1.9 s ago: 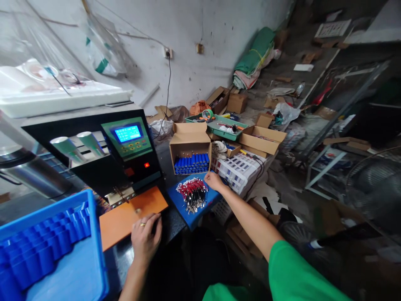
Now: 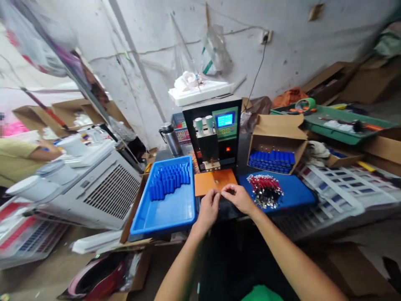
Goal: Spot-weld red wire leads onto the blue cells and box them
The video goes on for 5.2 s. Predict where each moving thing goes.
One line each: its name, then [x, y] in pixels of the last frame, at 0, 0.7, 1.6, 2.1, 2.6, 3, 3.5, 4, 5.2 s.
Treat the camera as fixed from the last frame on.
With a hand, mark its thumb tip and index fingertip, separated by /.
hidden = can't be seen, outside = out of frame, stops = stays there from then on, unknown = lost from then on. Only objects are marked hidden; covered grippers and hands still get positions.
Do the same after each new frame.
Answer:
red and black wire lead: [221, 193] [229, 202] [238, 193] [235, 183] [218, 168] stops
blue cylindrical battery cell: hidden [169, 183] [211, 173] [214, 173] [213, 173] [212, 173] stops
left hand: [221, 193]/[221, 199] [173, 189]/[172, 183] [216, 173]/[214, 170] [218, 174]/[216, 172] stops
right hand: [221, 192]/[222, 193] [228, 197]/[230, 201] [238, 189]/[239, 191] [235, 180]/[235, 183] [219, 167]/[218, 169] [217, 168]/[216, 170] [216, 168]/[216, 170] [216, 168]/[216, 169] [217, 171]/[217, 173]

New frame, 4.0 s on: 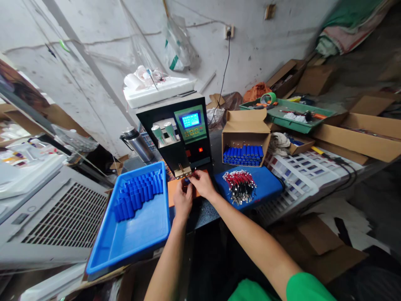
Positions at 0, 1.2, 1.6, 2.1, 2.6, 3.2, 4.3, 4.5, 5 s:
red and black wire lead: [189, 176] [189, 179] [189, 179] [189, 179] [193, 183] [197, 182] stops
blue cylindrical battery cell: [186, 182] [185, 186] [185, 187] [185, 186] [186, 184] [190, 185] [192, 192] [184, 188] [186, 183]
left hand: [191, 183]/[189, 179] [190, 186]/[188, 182] [190, 186]/[188, 182] [189, 186]/[187, 181] [191, 185]/[189, 182] [190, 194]/[188, 192] [196, 194]/[193, 181] [191, 187]/[189, 181] [192, 183]/[192, 183]
right hand: [189, 176]/[189, 178] [189, 180]/[190, 182] [189, 181]/[190, 182] [189, 182]/[190, 182] [194, 183]/[196, 186] [195, 180]/[199, 185] [198, 178]/[200, 181] stops

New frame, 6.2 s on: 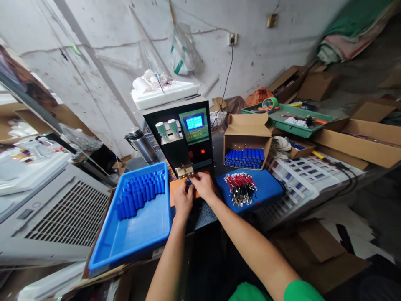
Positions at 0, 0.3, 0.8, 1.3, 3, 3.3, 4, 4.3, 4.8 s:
red and black wire lead: [190, 177] [191, 178] [191, 184] [227, 167] hidden hidden hidden hidden hidden
blue cylindrical battery cell: [188, 183] [188, 183] [187, 188] [225, 164] hidden hidden hidden hidden hidden
left hand: [192, 184]/[191, 183] [192, 184]/[192, 182] [193, 186]/[192, 183] [203, 193]/[204, 188] unknown
right hand: [191, 176]/[192, 181] [191, 177]/[191, 181] [192, 182]/[191, 186] [226, 164]/[225, 161] unknown

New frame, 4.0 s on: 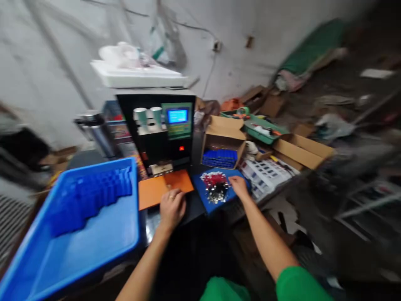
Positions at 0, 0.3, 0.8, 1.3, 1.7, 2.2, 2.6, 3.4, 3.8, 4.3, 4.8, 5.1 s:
red and black wire lead: hidden hidden [223, 173] [223, 174] [228, 165] [231, 163] [202, 182] [175, 203] [189, 208] [191, 208] [191, 192] [187, 184]
blue cylindrical battery cell: hidden hidden hidden hidden hidden hidden hidden hidden [92, 214] [98, 234] [164, 186] [167, 183]
left hand: [186, 198]/[187, 194] [185, 193]/[186, 190] [185, 192]/[186, 189] [185, 192]/[186, 189] [186, 191]/[186, 189] [187, 193]/[187, 188] [200, 192]/[197, 188] [175, 203]/[173, 209] [99, 217]/[94, 205] [97, 236]/[93, 235] [171, 187]/[167, 184] [173, 184]/[171, 182]
right hand: [229, 174]/[230, 179] [227, 174]/[226, 176] [224, 172]/[223, 173] [225, 172]/[224, 173] [232, 161]/[232, 163] [231, 156]/[231, 157] [206, 170]/[206, 172] [176, 201]/[178, 203] [188, 203]/[189, 207] [190, 204]/[191, 208] [192, 189]/[192, 191] [188, 181]/[188, 184]

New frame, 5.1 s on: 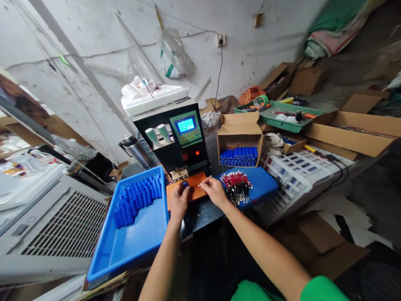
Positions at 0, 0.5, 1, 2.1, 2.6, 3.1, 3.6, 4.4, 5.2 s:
red and black wire lead: [201, 186] [187, 179] [187, 180] [186, 179] [188, 179] [191, 183] [193, 184] [192, 185] [193, 182]
left hand: [189, 186]/[189, 184] [187, 186]/[186, 181] [187, 186]/[186, 180] [188, 186]/[186, 180] [189, 186]/[187, 180] [182, 187]/[182, 183] [188, 197]/[189, 197] [192, 195]/[192, 186] [190, 186]/[190, 184]
right hand: [201, 183]/[202, 186] [186, 179]/[187, 181] [186, 180]/[186, 182] [186, 180]/[187, 182] [187, 181]/[188, 182] [191, 183]/[194, 187] [191, 182]/[195, 187] [194, 184]/[195, 186] [196, 178]/[197, 182]

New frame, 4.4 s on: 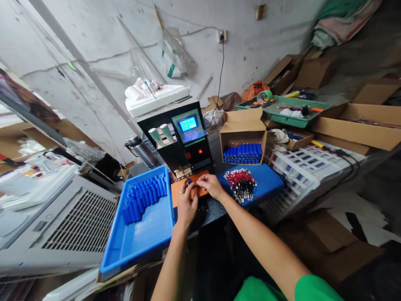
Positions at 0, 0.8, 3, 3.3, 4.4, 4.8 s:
blue cylindrical battery cell: [190, 183] [188, 184] [189, 186] [191, 188] [234, 146] hidden
left hand: [196, 192]/[195, 184] [194, 184]/[193, 182] [193, 185]/[193, 183] [194, 188]/[192, 184] [196, 188]/[195, 185] [197, 187]/[196, 184]
right hand: [197, 182]/[199, 183] [199, 176]/[200, 180] [192, 181]/[192, 183] [192, 186]/[192, 189] [235, 150]/[232, 145] [251, 164]/[248, 166]

